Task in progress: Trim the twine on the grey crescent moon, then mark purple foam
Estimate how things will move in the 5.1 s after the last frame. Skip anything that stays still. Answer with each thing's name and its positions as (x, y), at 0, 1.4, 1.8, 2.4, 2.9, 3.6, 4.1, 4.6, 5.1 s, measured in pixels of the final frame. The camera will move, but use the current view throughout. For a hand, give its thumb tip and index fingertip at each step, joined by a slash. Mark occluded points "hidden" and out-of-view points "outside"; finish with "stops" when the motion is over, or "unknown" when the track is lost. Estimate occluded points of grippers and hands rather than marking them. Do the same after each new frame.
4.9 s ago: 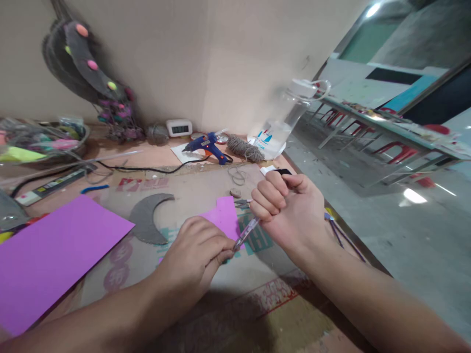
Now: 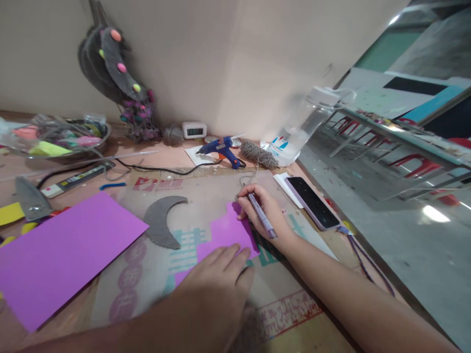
lilac pen: (261, 214) (257, 206) (280, 210) (260, 212) (257, 214) stops
small stepped purple foam piece: (225, 235) hidden (226, 239) (214, 244) (211, 240) (216, 244) (212, 243) stops
right hand: (240, 198)/(243, 197) (247, 193)/(246, 192) (249, 191)/(249, 198) (224, 208)/(238, 215) (224, 208)/(237, 214) (223, 210)/(233, 213) (223, 209)/(236, 216) (220, 211)/(235, 216) (225, 209)/(236, 215)

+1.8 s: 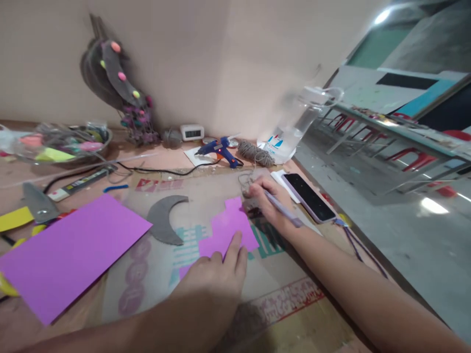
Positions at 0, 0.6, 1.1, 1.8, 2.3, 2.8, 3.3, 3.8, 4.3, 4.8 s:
lilac pen: (277, 204) (258, 206) (254, 208) (255, 211) (255, 209) (253, 210) (255, 209) (258, 207) (255, 210) (254, 211)
small stepped purple foam piece: (226, 231) (220, 237) stops
left hand: (228, 274)/(242, 249) (225, 277)/(241, 247) (229, 276)/(243, 246) (239, 268)/(241, 242) (230, 275)/(242, 245) (229, 276)/(242, 246) (228, 278)/(241, 245) (230, 272)/(241, 244) stops
right hand: (246, 187)/(247, 194) (224, 204)/(237, 210) (223, 204)/(236, 209) (222, 206)/(232, 208) (222, 205)/(235, 211) (220, 207)/(234, 211) (224, 205)/(235, 210) (226, 206)/(237, 212) (221, 212)/(235, 216) (219, 213)/(234, 217)

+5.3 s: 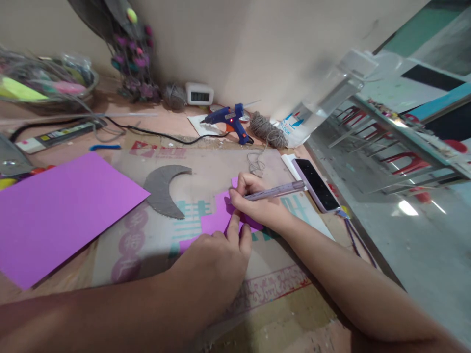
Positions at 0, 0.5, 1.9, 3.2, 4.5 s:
lilac pen: (267, 193) (289, 189) (285, 185) (256, 222) (290, 184)
small stepped purple foam piece: (222, 216) (227, 212) (235, 207) (221, 211) (227, 212)
right hand: (230, 192)/(244, 197) (252, 167)/(253, 174) (256, 176)/(255, 172) (234, 196)/(229, 200) (262, 165)/(242, 167)

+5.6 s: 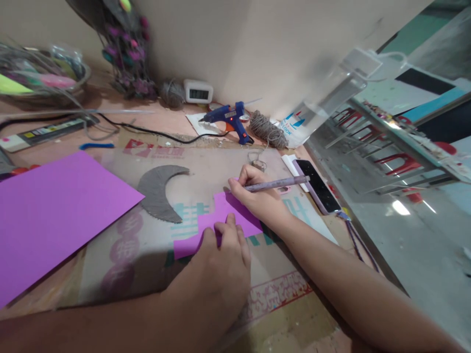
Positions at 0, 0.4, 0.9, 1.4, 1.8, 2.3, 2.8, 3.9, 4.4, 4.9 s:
lilac pen: (270, 184) (271, 185) (270, 185) (271, 184) (269, 185) (267, 188) (269, 189) (301, 173) (302, 177) (285, 185)
small stepped purple foam piece: (222, 214) (222, 213) (222, 214) (222, 213) (222, 212) (222, 213) (221, 212) (231, 209) (237, 209) (236, 211)
left hand: (235, 261)/(241, 232) (237, 261)/(242, 233) (239, 261)/(243, 232) (241, 261)/(244, 232) (243, 262)/(243, 232) (243, 261)/(242, 234) (240, 262)/(242, 233) (242, 252)/(248, 228) (243, 252)/(244, 234) (239, 248)/(247, 223)
right hand: (230, 181)/(243, 189) (232, 180)/(245, 188) (232, 180)/(246, 189) (234, 182)/(246, 190) (232, 186)/(246, 194) (228, 189)/(243, 196) (228, 189)/(243, 198) (266, 155)/(266, 170) (270, 158)/(266, 171) (253, 170)/(252, 174)

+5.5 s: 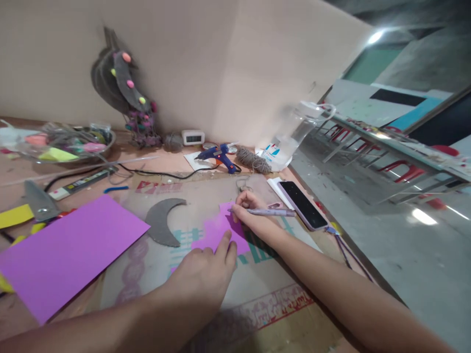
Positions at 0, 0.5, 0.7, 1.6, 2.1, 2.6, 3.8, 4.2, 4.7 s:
left hand: (222, 262)/(233, 243) (224, 263)/(232, 243) (230, 264)/(234, 242) (227, 265)/(234, 245) (228, 268)/(236, 246) (226, 268)/(235, 248) stops

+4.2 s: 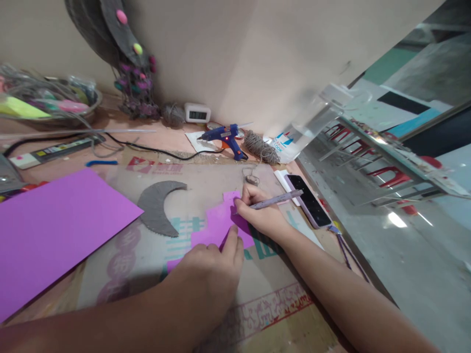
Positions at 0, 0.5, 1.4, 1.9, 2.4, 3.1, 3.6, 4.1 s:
lilac pen: (271, 201) (271, 199) (272, 201) (274, 202) (274, 201) (287, 195) (264, 198) (270, 232)
loose end of grey twine: (251, 177) (251, 177) (251, 177) (251, 177) (251, 177) (251, 177) (253, 179) (239, 217)
left hand: (229, 267)/(238, 239) (227, 266)/(239, 239) (227, 266)/(238, 239) (227, 264)/(238, 238) (227, 265)/(238, 239) (217, 261)/(239, 241) (235, 266)/(238, 244) (227, 265)/(239, 240)
right hand: (235, 201)/(248, 207) (238, 195)/(249, 202) (239, 195)/(251, 202) (241, 198)/(253, 205) (239, 198)/(253, 205) (255, 180)/(256, 189) (253, 183)/(253, 178) (241, 221)/(238, 219)

